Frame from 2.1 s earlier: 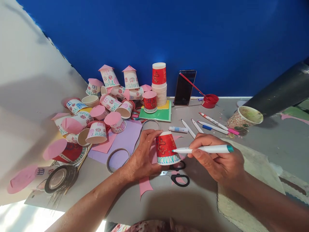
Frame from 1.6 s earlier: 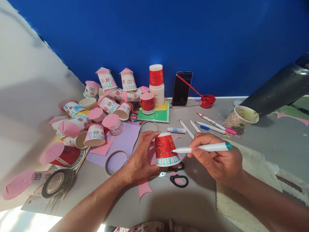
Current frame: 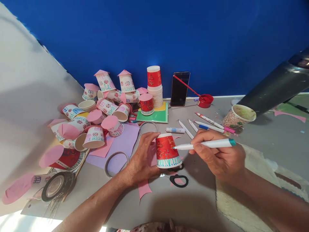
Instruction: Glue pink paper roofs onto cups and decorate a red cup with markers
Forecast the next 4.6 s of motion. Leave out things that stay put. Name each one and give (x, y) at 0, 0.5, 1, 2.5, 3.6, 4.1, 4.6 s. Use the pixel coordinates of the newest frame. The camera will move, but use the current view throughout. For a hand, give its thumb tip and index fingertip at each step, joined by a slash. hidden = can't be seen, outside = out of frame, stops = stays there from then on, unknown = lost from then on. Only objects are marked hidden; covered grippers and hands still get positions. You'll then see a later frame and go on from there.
white marker with teal end: (205, 144) (203, 149) (202, 147) (199, 151) (202, 148) (202, 150) (217, 132)
right hand: (194, 143)/(193, 148) (191, 147)/(189, 153) (191, 145)/(190, 153) (186, 151)/(185, 156) (190, 146)/(189, 152) (190, 147)/(190, 155) (210, 132)/(199, 131)

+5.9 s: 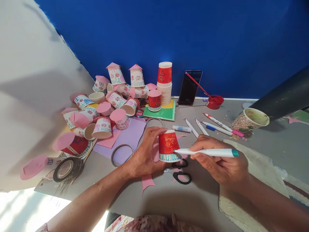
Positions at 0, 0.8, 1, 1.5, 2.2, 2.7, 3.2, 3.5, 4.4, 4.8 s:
red and white paper cup: (169, 146) (171, 149) (171, 149) (171, 148) (173, 149) (172, 147) (172, 149) (172, 150) stops
left hand: (176, 167)/(169, 131) (176, 168)/(172, 134) (176, 168)/(171, 134) (176, 167)/(169, 132) (176, 169)/(171, 133) (177, 171)/(170, 132) (176, 170)/(171, 135) (176, 169)/(172, 135) (175, 170)/(174, 136) (175, 169)/(175, 137)
right hand: (193, 153)/(189, 151) (190, 151)/(188, 151) (190, 149)/(188, 150) (194, 148)/(192, 153) (195, 147)/(192, 148) (197, 145)/(195, 151) (192, 151)/(189, 154) (193, 148)/(191, 152) (190, 154)/(188, 156) (190, 153)/(187, 156)

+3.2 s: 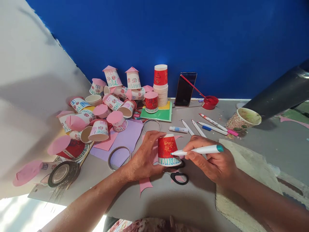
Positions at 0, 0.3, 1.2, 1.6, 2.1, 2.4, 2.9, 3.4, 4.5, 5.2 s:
white marker with teal end: (198, 151) (199, 149) (196, 154) (197, 153) (202, 149) (202, 151) (198, 154) (204, 149) (204, 147) (204, 130)
left hand: (173, 171)/(167, 136) (173, 170)/(168, 136) (172, 171)/(170, 138) (172, 170)/(171, 138) (172, 170)/(170, 137) (172, 171)/(170, 137) (173, 170)/(168, 135) (173, 169)/(167, 133) (169, 164)/(165, 133) (173, 165)/(162, 131)
right hand: (188, 151)/(184, 154) (188, 148)/(186, 152) (186, 154)/(183, 156) (186, 153)/(183, 156) (190, 148)/(188, 150) (189, 152)/(186, 155) (188, 153)/(184, 157) (192, 147)/(189, 153) (194, 146)/(191, 152) (198, 132)/(190, 124)

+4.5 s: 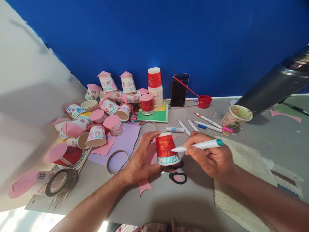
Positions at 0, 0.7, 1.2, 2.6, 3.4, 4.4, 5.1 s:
white marker with teal end: (198, 146) (197, 129) (182, 136) (191, 150) (192, 148) (196, 145) (199, 143)
right hand: (188, 146)/(186, 151) (191, 131)/(184, 125) (174, 166)/(173, 130) (180, 152)/(176, 153) (182, 149)/(177, 150) (186, 147)/(181, 148) (187, 143)/(184, 146)

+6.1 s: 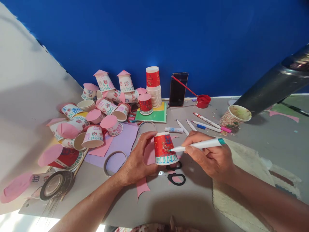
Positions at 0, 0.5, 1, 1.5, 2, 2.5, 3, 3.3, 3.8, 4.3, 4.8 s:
white marker with teal end: (198, 146) (196, 148) (201, 141) (198, 143) (200, 141) (201, 140) (196, 148) (194, 151) (194, 151) (198, 147) (183, 134)
left hand: (167, 166)/(158, 134) (165, 166)/(157, 135) (166, 165)/(157, 134) (165, 167)/(156, 133) (169, 170)/(159, 134) (167, 170)/(159, 135) (164, 170)/(161, 139) (164, 169)/(162, 140) (163, 170)/(161, 139) (164, 170)/(160, 138) (166, 170)/(156, 135)
right hand: (186, 146)/(183, 151) (184, 148)/(180, 152) (190, 141)/(189, 145) (189, 142)/(186, 150) (190, 141)/(187, 147) (191, 140)/(188, 145) (184, 149)/(180, 150) (181, 152)/(178, 154) (184, 151)/(180, 156) (187, 147)/(184, 153) (176, 175)/(172, 127)

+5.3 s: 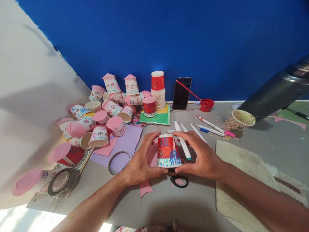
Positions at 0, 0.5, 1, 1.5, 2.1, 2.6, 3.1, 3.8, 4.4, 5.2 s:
red and white paper cup: (168, 151) (165, 149) (165, 151) (166, 152) (166, 151) (166, 152) (167, 151) (167, 152) (167, 153) (166, 144)
white marker with teal end: (182, 139) (202, 149) (200, 154) (196, 153) (195, 155) (197, 152) (199, 150) (198, 152) (197, 151) (189, 144)
left hand: (168, 174)/(161, 133) (171, 169)/(160, 135) (172, 169)/(162, 136) (170, 169)/(163, 137) (172, 169)/(162, 137) (172, 171)/(163, 139) (173, 170)/(163, 138) (173, 170)/(163, 139) (172, 170)/(164, 139) (164, 161)/(157, 130)
right hand: (173, 170)/(173, 134) (189, 150)/(183, 140) (186, 156)/(184, 156) (184, 153)/(183, 153) (184, 156)/(182, 157) (183, 152)/(181, 153) (185, 150)/(184, 153) (185, 153)/(185, 156) (184, 151)/(182, 155) (182, 143)/(176, 137)

